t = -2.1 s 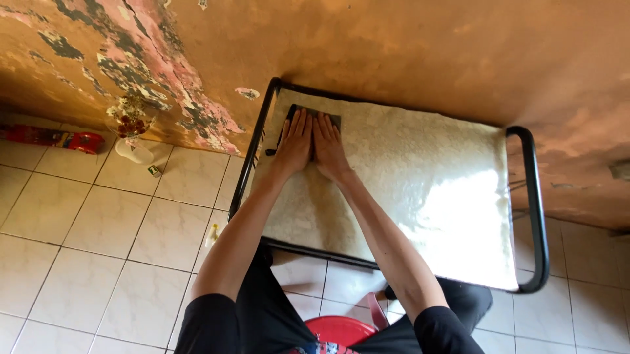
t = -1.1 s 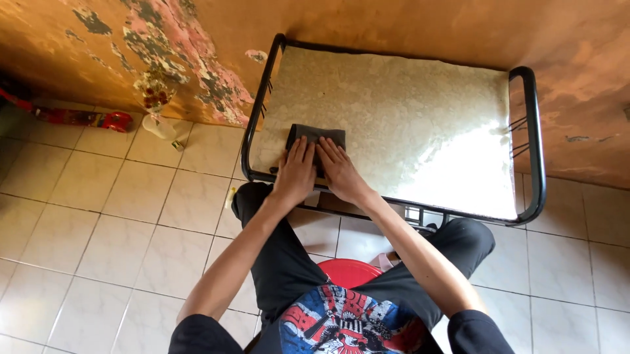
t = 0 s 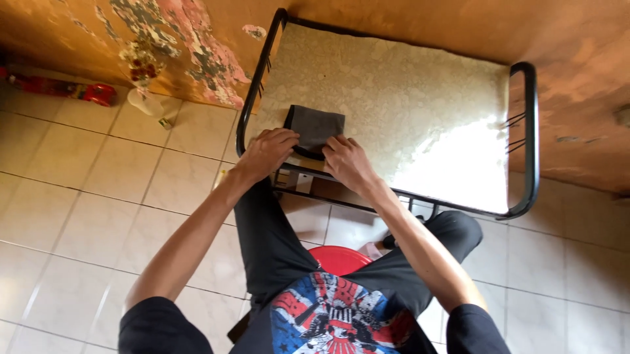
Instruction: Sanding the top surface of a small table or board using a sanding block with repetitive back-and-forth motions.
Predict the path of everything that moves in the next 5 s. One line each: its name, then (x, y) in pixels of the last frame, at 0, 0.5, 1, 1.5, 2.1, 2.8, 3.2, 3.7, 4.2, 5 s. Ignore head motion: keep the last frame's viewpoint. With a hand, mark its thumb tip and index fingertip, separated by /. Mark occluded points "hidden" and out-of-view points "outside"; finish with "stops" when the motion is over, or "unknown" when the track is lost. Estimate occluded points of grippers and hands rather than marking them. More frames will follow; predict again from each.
dark gray folded sanding pad: (314, 132) (313, 143) (316, 133) (332, 78) (341, 49) (342, 108) (339, 146) (341, 143) (340, 143) (336, 151)
left hand: (296, 146)/(297, 142) (300, 153)/(307, 123) (305, 147)/(311, 115) (327, 79)/(330, 54) (337, 51)/(338, 28) (340, 114)/(339, 88) (334, 156)/(337, 128) (323, 151)/(325, 149) (321, 160)/(322, 155) (324, 169)/(331, 134)
right hand: (328, 157)/(328, 158) (317, 150)/(309, 122) (318, 149)/(312, 116) (339, 71)/(331, 56) (349, 51)/(340, 28) (349, 116)/(341, 90) (348, 156)/(339, 131) (352, 164)/(352, 160) (347, 170)/(348, 163) (341, 174)/(341, 141)

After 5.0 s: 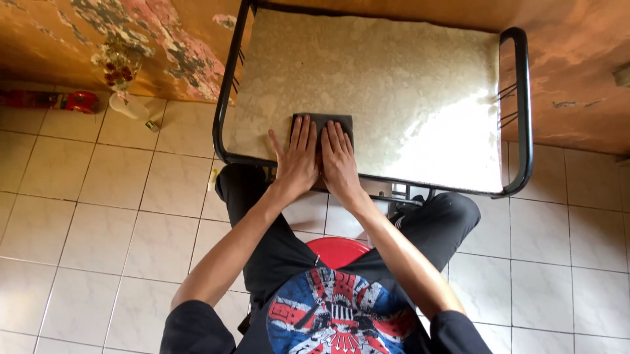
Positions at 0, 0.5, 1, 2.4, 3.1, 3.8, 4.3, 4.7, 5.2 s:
dark gray folded sanding pad: (321, 141) (325, 115) (337, 56) (342, 118) (345, 133) (342, 132) (342, 132) (341, 132) (343, 149)
left hand: (310, 161)/(314, 124) (312, 127)/(319, 93) (322, 66)/(331, 32) (339, 133)/(339, 104) (326, 145)/(329, 142) (323, 149)/(325, 144) (322, 141)/(323, 143) (333, 141)/(335, 112) (335, 163)/(337, 133)
right hand: (328, 164)/(325, 130) (335, 132)/(327, 99) (344, 59)/(337, 39) (352, 139)/(344, 106) (371, 160)/(369, 149) (366, 153)/(364, 150) (358, 151)/(356, 148) (341, 141)/(337, 111) (347, 168)/(341, 135)

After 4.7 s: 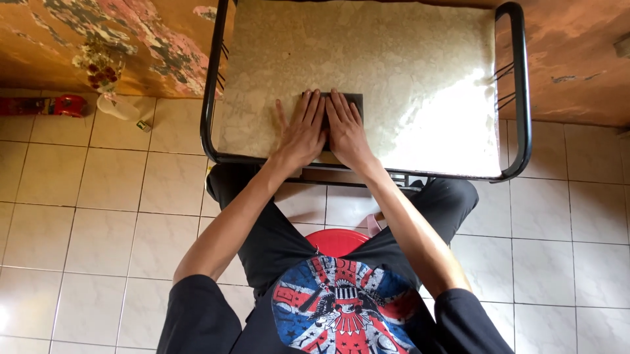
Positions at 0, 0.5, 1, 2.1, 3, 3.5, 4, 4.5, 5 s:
dark gray folded sanding pad: (332, 120) (335, 137) (339, 125) (357, 14) (363, 81) (368, 136) (371, 132) (384, 97) (390, 48)
left hand: (324, 130)/(324, 99) (328, 152)/(328, 120) (328, 142)/(332, 108) (355, 25)/outside (362, 93)/(357, 65) (367, 154)/(362, 123) (365, 152)/(367, 118) (373, 116)/(380, 82) (384, 61)/(388, 31)
right hand: (333, 129)/(326, 98) (341, 156)/(332, 123) (340, 145)/(338, 108) (358, 26)/outside (363, 95)/(363, 66) (372, 157)/(367, 125) (374, 152)/(372, 118) (384, 113)/(384, 82) (392, 64)/(390, 33)

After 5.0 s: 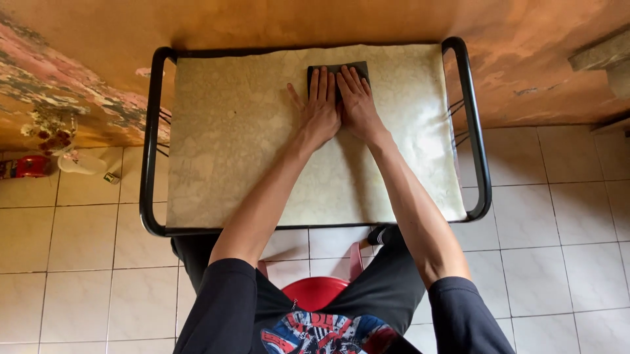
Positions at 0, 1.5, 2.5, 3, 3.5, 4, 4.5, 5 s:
dark gray folded sanding pad: (339, 89) (352, 168) (359, 163) (361, 133) (363, 105) (367, 68) (369, 59) (377, 114)
left hand: (334, 104)/(332, 75) (352, 189)/(345, 155) (357, 182)/(355, 148) (357, 150)/(356, 119) (365, 115)/(358, 88) (374, 79)/(362, 54) (373, 70)/(363, 45) (379, 128)/(373, 99)
right hand: (344, 104)/(337, 75) (357, 189)/(351, 155) (365, 181)/(358, 149) (366, 149)/(360, 119) (367, 115)/(363, 89) (373, 78)/(367, 54) (372, 71)/(368, 45) (382, 129)/(377, 99)

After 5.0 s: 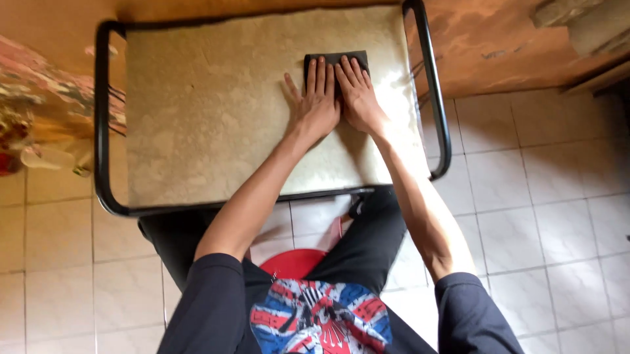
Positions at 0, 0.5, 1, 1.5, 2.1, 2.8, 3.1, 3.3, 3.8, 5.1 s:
dark gray folded sanding pad: (337, 80) (345, 142) (350, 158) (354, 107) (359, 43) (362, 38) (364, 74) (367, 101) (381, 146) (374, 56)
left hand: (339, 93)/(331, 64) (346, 164)/(340, 130) (344, 178)/(346, 144) (348, 126)/(350, 92) (357, 57)/(355, 27) (361, 54)/(356, 22) (358, 90)/(359, 60) (361, 118)/(361, 88) (382, 167)/(374, 134) (375, 74)/(370, 39)
right hand: (344, 97)/(336, 64) (353, 166)/(344, 130) (356, 181)/(351, 144) (359, 126)/(354, 90) (364, 60)/(358, 27) (365, 48)/(361, 20) (367, 86)/(365, 57) (371, 114)/(365, 87) (388, 172)/(383, 137) (380, 63)/(377, 37)

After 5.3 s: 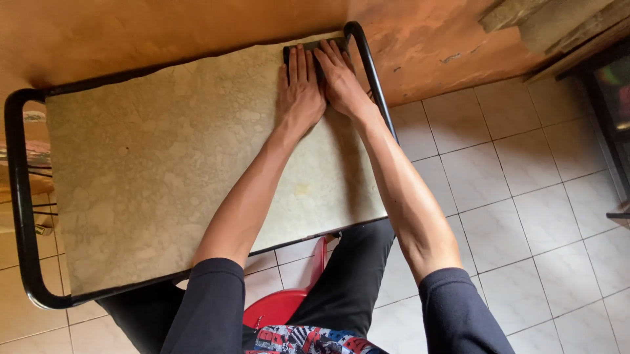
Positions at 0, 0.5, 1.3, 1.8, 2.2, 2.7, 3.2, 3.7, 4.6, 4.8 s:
dark gray folded sanding pad: (317, 67) (319, 55) (334, 149) (339, 185) (321, 197) (307, 161) (298, 108) (293, 64) (269, 80) (268, 119)
left hand: (320, 86)/(309, 52) (324, 70)/(310, 39) (337, 162)/(325, 132) (343, 205)/(331, 172) (320, 220)/(312, 186) (307, 183)/(298, 147) (298, 126)/(288, 93) (294, 78)/(283, 48) (268, 99)/(258, 68) (266, 137)/(254, 106)
right hand: (328, 74)/(315, 48) (327, 62)/(317, 35) (340, 160)/(333, 133) (344, 204)/(336, 172) (327, 220)/(315, 187) (315, 180)/(303, 145) (304, 125)/(292, 90) (298, 78)/(288, 46) (275, 99)/(263, 67) (275, 131)/(262, 103)

